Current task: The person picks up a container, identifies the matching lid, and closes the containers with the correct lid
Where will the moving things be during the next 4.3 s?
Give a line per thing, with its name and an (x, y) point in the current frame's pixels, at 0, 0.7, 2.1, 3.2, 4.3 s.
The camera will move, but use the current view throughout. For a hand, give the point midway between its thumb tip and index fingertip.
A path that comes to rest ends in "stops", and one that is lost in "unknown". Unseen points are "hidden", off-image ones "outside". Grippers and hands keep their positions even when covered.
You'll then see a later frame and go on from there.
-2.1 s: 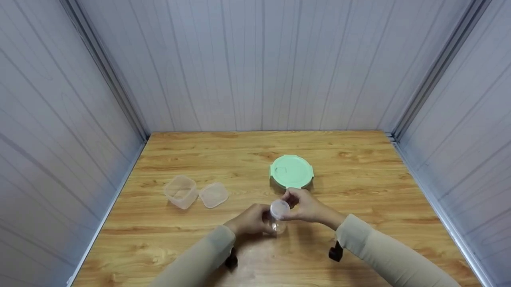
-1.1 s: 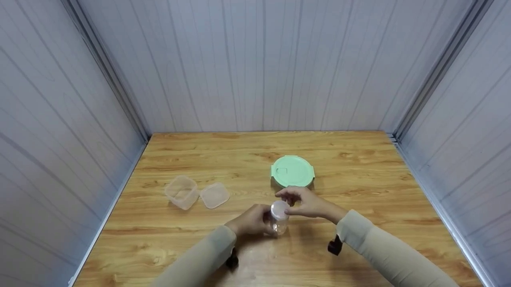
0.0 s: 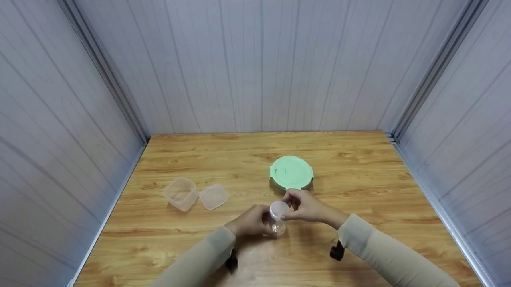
clear cylindrical jar: (277, 224) (278, 224) (278, 224) (279, 223) (295, 206)
small round translucent lid: (279, 210) (280, 210) (280, 209) (282, 208) (298, 192)
left hand: (277, 226) (277, 225) (278, 224) (278, 224) (275, 211)
right hand: (279, 210) (275, 211) (277, 212) (277, 210) (294, 194)

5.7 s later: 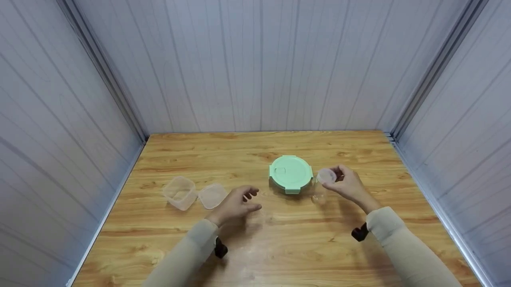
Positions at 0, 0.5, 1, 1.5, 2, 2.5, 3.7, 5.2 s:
clear cylindrical jar: (322, 189) (331, 184) (335, 184) stops
small round translucent lid: (327, 176) (336, 172) stops
left hand: (258, 197) (253, 193) (245, 191) (237, 186) (230, 183) (218, 180) (181, 178) (171, 190)
right hand: (323, 176) (331, 172) (336, 172) stops

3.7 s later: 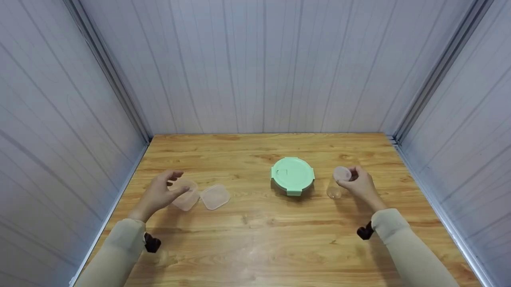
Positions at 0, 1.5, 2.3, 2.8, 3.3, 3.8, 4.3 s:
clear square plastic container: (185, 196) (185, 196) (185, 196) (184, 193) (184, 194) (183, 191) (185, 184)
left hand: (183, 179) (174, 190) (175, 189) (176, 189) (179, 189) (177, 186) (179, 181)

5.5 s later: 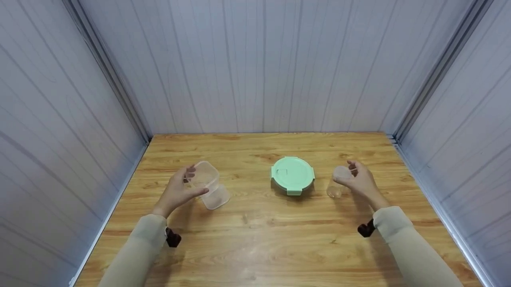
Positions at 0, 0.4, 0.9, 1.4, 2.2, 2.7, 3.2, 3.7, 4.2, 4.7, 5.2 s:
clear square plastic container: (203, 179) (211, 180) (223, 183) (232, 187) (244, 193) (253, 199) (262, 206) (269, 209) (273, 212) (276, 217) (278, 219)
left hand: (200, 176) (209, 178) (220, 181) (229, 185) (241, 190) (250, 196) (258, 201) (265, 204) (269, 208) (273, 211) (273, 214)
right hand: (338, 167) (335, 163) (329, 161) (320, 165) (304, 177) (296, 187) (292, 194) (288, 200) (284, 205) (283, 207) (281, 210)

